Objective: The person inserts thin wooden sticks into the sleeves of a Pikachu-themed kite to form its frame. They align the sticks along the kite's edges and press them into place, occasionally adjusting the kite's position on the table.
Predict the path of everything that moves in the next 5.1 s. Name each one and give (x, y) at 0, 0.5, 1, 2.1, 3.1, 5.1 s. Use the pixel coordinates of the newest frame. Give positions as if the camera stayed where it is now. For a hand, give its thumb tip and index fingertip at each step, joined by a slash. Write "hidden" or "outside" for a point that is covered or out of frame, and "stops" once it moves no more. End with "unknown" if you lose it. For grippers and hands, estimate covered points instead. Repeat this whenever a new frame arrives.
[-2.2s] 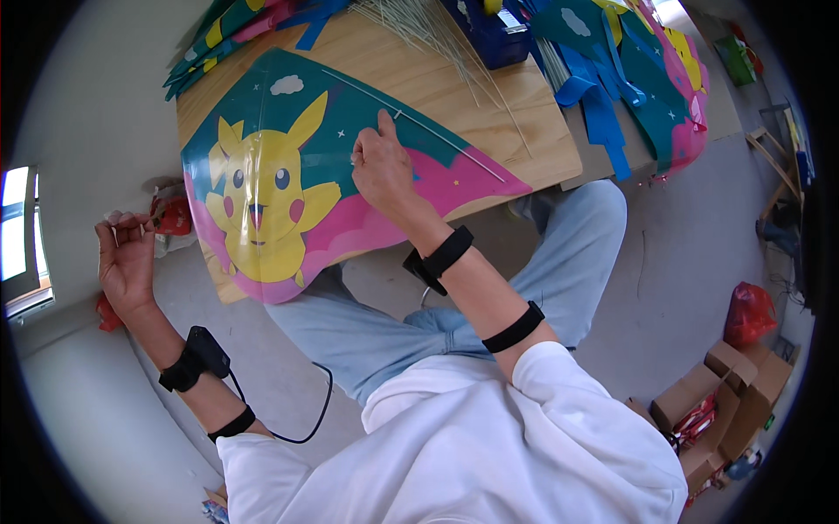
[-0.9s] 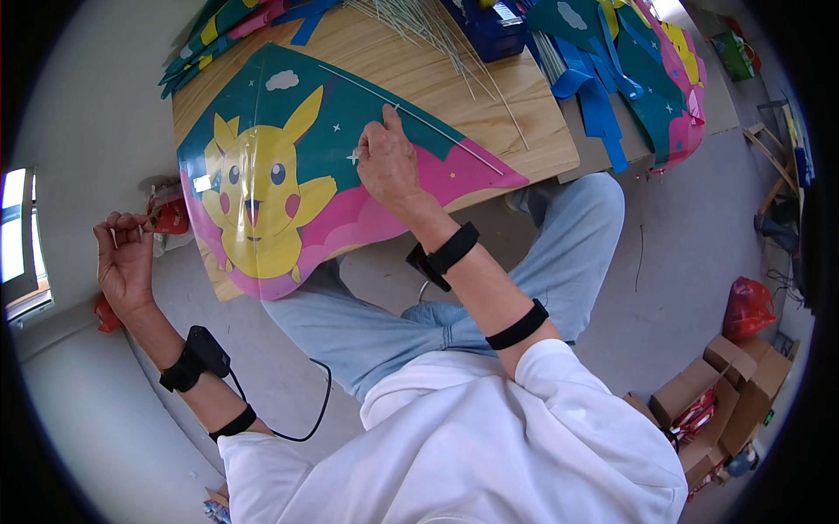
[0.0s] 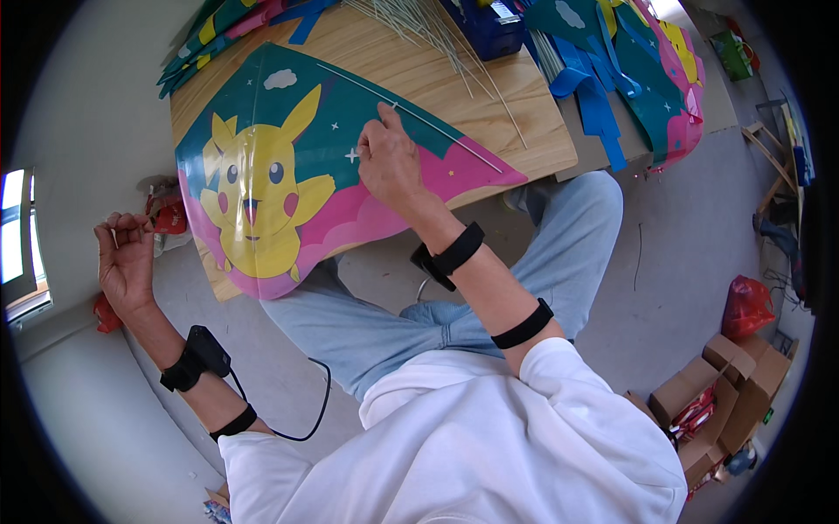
long strip of clear tape: hidden (320, 164) (396, 106) (408, 106) (408, 108) hidden
left hand: (100, 230)/(104, 226) (162, 134)/(162, 130) (301, 57)/(295, 57) (316, 56)/(313, 56) (317, 58)/(314, 59) outside
right hand: (366, 148)/(368, 146) (458, 198)/(464, 197) (512, 183)/(515, 189) (523, 169)/(526, 178) (520, 170)/(525, 179) (524, 148)/(525, 159)

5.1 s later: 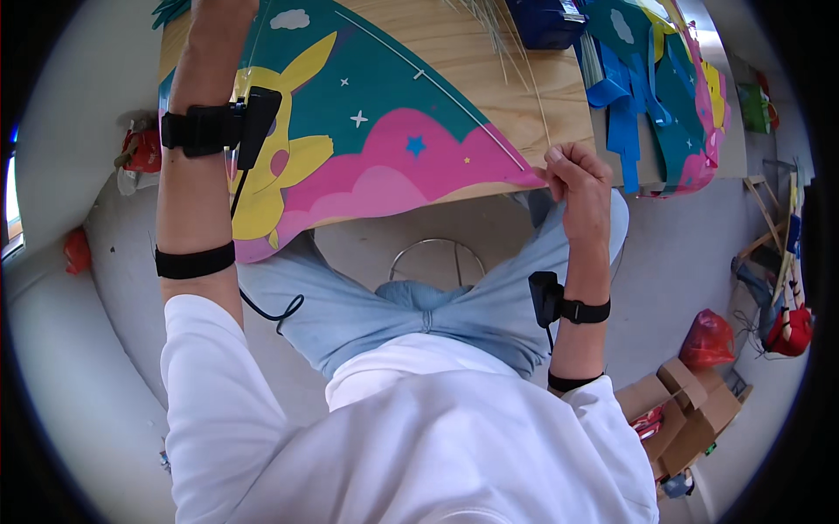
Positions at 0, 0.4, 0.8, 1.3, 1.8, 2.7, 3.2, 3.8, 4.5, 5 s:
long strip of clear tape: hidden hidden hidden (422, 56) (422, 71) (423, 72) (426, 77) (428, 74) (342, 12) (339, 14)
left hand: outside outside outside outside (327, 7)/(319, 11) (331, 10)/(325, 13) (331, 10)/(321, 12) (331, 10)/(324, 10) (340, 11)/(340, 6) (339, 14)/(340, 6)
right hand: (551, 152)/(549, 163) (544, 150)/(541, 160) (539, 152)/(539, 164) (538, 170)/(540, 178) (527, 169)/(534, 177) (529, 166)/(535, 173) (524, 164)/(531, 171) (529, 166)/(541, 171) (372, 21)/(370, 19) (358, 21)/(361, 16)

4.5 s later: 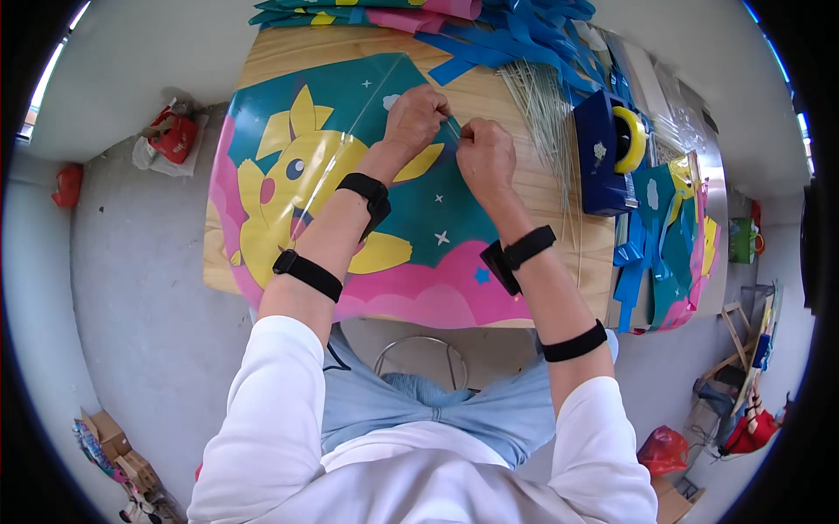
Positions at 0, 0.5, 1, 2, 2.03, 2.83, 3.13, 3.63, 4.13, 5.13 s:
long strip of clear tape: (455, 127) (447, 125) (486, 179) (500, 205) (501, 206) (517, 233) (518, 231) (518, 231) (518, 231) hidden
small piece of clear tape: hidden hidden hidden hidden hidden hidden hidden (616, 193) (612, 208) (510, 206)
left hand: (441, 116)/(443, 112) (438, 118)/(442, 111) (440, 115)/(440, 108) (474, 167)/(475, 157) (474, 167)/(475, 157) (467, 161)/(468, 151) (472, 195)/(472, 186) (429, 280)/(430, 275) (422, 304)/(423, 298) (492, 288)/(494, 262)
right hand: (468, 142)/(467, 138) (453, 133)/(455, 128) (509, 199)/(507, 198) (516, 213)/(513, 213) (515, 213)/(511, 212) (565, 313)/(566, 315) (627, 196)/(631, 197) (627, 194)/(622, 192) (622, 202)/(612, 207) (520, 209)/(517, 205)

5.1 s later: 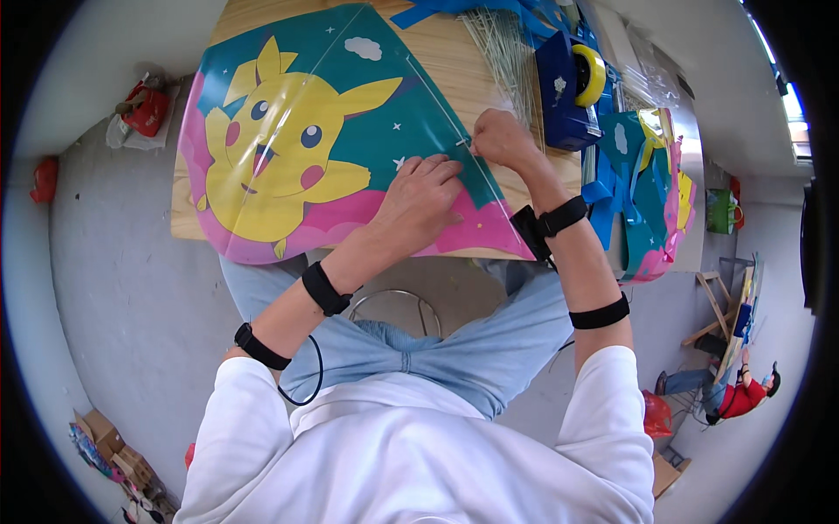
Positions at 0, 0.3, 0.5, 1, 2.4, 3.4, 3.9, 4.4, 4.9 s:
small piece of clear tape: hidden hidden hidden hidden (588, 122) (576, 136) (577, 141) (467, 128) (460, 134)
left hand: (454, 217)/(454, 189) (462, 210)/(459, 177) (462, 213)/(462, 174) (459, 216)/(460, 176) (447, 223)/(442, 197) (439, 246)/(437, 219) (432, 236)/(428, 211) (426, 206)/(421, 180) (442, 193)/(438, 169)
right hand: (482, 143)/(480, 141) (477, 141)/(476, 137) (474, 143)/(477, 139) (499, 126)/(503, 126) (598, 122)/(595, 123) (584, 139)/(578, 140) (576, 147)/(575, 149) (475, 126)/(471, 127) (468, 123)/(465, 121)

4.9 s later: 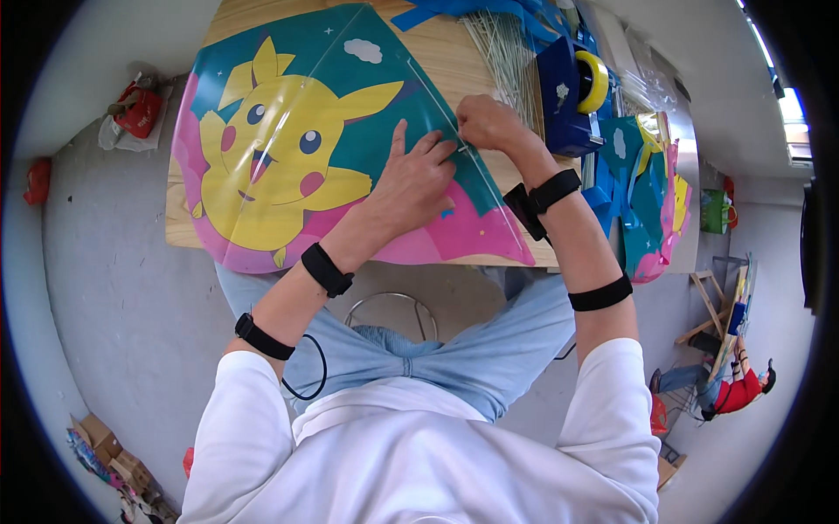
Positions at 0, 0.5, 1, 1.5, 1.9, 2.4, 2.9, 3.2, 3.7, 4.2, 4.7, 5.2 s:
Pikachu kite sheet: (351, 151) (349, 151) (343, 152) (345, 149) (348, 159) (385, 183) (355, 202) (276, 167) (304, 133) (306, 144) (333, 163) (354, 150)
thin white stick with connector: (463, 148) (463, 148) (463, 148) (463, 148) (467, 155) (503, 213) (472, 249) hidden hidden hidden hidden hidden
left hand: (445, 201)/(441, 176) (448, 205)/(444, 170) (449, 205)/(451, 166) (450, 207)/(451, 171) (405, 281)/(414, 241) (431, 297)/(469, 262) (461, 317)/(451, 261) (328, 236)/(323, 213) (240, 187)/(206, 170) (289, 268)/(288, 238) (267, 119)/(260, 97) (351, 190)/(344, 131)
right hand: (470, 128)/(467, 126) (466, 131)/(472, 129) (470, 129)/(470, 129) (475, 134)/(481, 133) (493, 209)/(507, 207) (514, 256)/(526, 261) (491, 216)/(500, 225) (294, 151)/(304, 158) (401, 141)/(376, 113) (403, 189)/(396, 183) (411, 171)/(428, 163) (414, 194)/(434, 155)

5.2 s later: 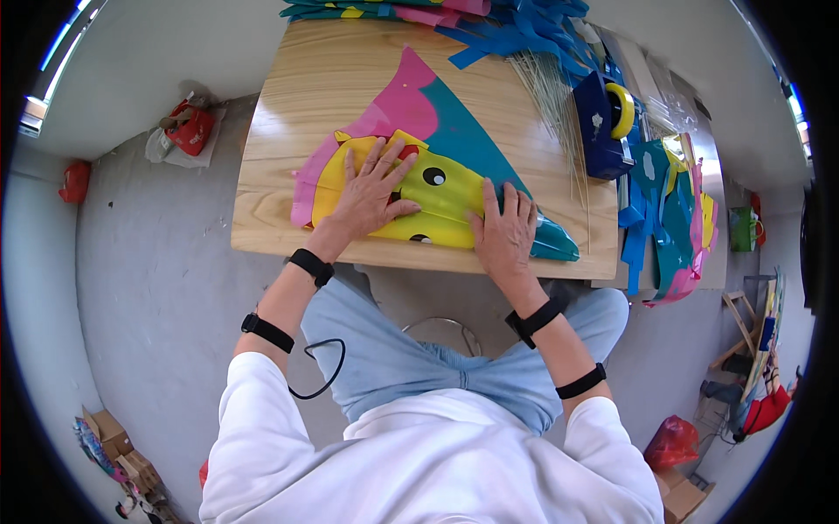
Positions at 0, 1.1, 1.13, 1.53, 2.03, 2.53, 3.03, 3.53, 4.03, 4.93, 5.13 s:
Pikachu kite sheet: (422, 173) (419, 184) (418, 183) (423, 182) (437, 185) (439, 180) (422, 181) stops
thin white stick with connector: hidden hidden hidden hidden hidden hidden (459, 152) (426, 123) (441, 122) (448, 125) (448, 125)
left hand: (419, 208)/(413, 156) (374, 146)/(361, 140) (371, 143)/(358, 136) (407, 198)/(410, 161) (444, 219)/(449, 190) (449, 250)/(450, 233) (498, 189)/(495, 191) (396, 124)/(393, 121) (432, 126)/(429, 123) (441, 123)/(434, 122) (438, 121)/(432, 121)
right hand: (475, 214)/(493, 178) (475, 227)/(508, 185) (475, 227)/(507, 184) (502, 207)/(529, 174) (571, 171)/(574, 167) (578, 172)/(581, 169) (518, 226)/(523, 224) (470, 143)/(466, 143) (477, 144)/(476, 143) (524, 192)/(526, 187) (526, 196)/(529, 189)

